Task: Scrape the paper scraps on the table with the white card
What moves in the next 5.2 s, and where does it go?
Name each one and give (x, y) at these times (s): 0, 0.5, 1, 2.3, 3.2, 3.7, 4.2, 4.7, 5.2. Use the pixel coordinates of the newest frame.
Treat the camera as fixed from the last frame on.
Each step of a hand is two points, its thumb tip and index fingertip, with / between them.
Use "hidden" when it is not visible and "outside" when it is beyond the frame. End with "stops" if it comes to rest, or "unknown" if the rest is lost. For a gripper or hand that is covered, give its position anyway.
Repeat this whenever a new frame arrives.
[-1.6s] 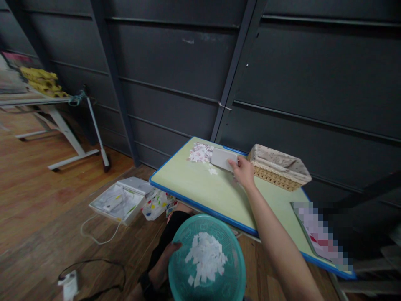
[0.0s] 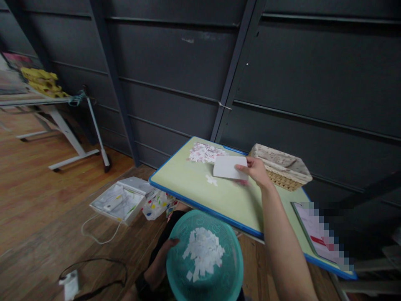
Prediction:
white card: (230, 167) (226, 177) (220, 180) (219, 184) (227, 157) (221, 169) (214, 182) (220, 179) (221, 182)
teal plastic basin: (205, 257) (193, 240) (191, 237) (192, 248) stops
small clump of white paper scraps: (211, 180) (213, 187) (209, 194) (206, 201) hidden hidden hidden hidden hidden
left hand: (179, 239)/(185, 238) (168, 223)/(172, 221) (164, 219)/(169, 218) (165, 224)/(168, 224) (164, 222)/(170, 218) (167, 225)/(170, 226) (164, 223)/(168, 218) stops
right hand: (236, 167)/(237, 166) (235, 180)/(239, 177) (228, 184)/(233, 180) (227, 187)/(231, 182) (233, 160)/(234, 159) (227, 164)/(230, 165) (221, 176)/(222, 175) (226, 178)/(230, 175) (227, 180)/(228, 176)

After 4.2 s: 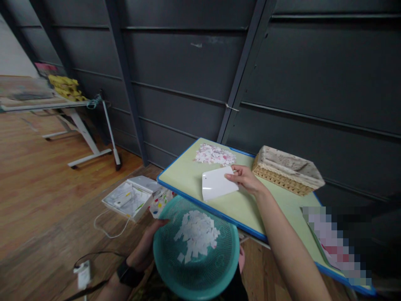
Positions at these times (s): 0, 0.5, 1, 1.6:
white card: (219, 183) (225, 180) (226, 183) (236, 161)
right hand: (227, 177)/(228, 176) (231, 179)/(236, 177) (233, 181)/(234, 177) (242, 163)/(243, 164)

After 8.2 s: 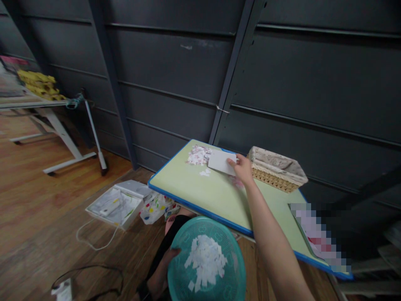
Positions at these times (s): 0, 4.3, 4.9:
white card: (222, 161) (226, 173) (230, 167)
right hand: (228, 160)/(228, 159) (231, 168)/(232, 168) (236, 165)/(237, 166)

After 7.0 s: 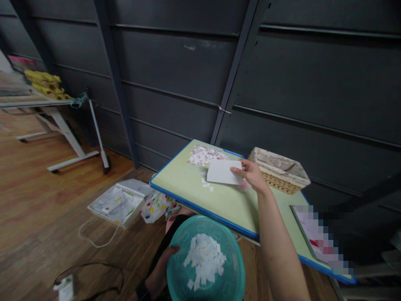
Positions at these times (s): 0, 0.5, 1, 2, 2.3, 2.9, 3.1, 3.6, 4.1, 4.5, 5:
white card: (225, 171) (222, 174) (216, 177) (224, 163) (221, 169) (221, 172) (224, 171) (222, 165) (223, 171) (218, 173) (210, 174)
teal plastic basin: (206, 262) (194, 249) (190, 243) (189, 242) (190, 243) (191, 245) (190, 244) (191, 244) stops
left hand: (179, 247)/(184, 243) (169, 233)/(175, 230) (165, 228)/(167, 219) (164, 228)/(169, 221) (164, 227)/(169, 222) (165, 228)/(168, 219) (165, 228)/(168, 221) (165, 228)/(169, 221) (164, 228)/(168, 221) (163, 227)/(168, 223) (162, 227)/(167, 224)
right hand: (231, 170)/(234, 170) (228, 176)/(238, 175) (223, 180)/(229, 176) (232, 162)/(233, 157) (229, 166)/(228, 161) (229, 167)/(228, 163) (231, 166)/(230, 162) (230, 163)/(230, 158) (230, 166)/(229, 161) (226, 169)/(227, 166) (216, 174)/(221, 170)

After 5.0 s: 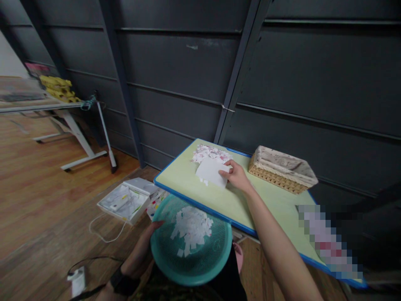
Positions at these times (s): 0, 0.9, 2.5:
white card: (213, 172) (217, 164) (245, 167)
teal plastic basin: (191, 238) (190, 236) (206, 256)
left hand: (166, 223)/(171, 221) (166, 223)/(171, 220) (184, 243)/(188, 236)
right hand: (219, 172)/(224, 169) (226, 165)/(231, 164) (250, 168)/(251, 166)

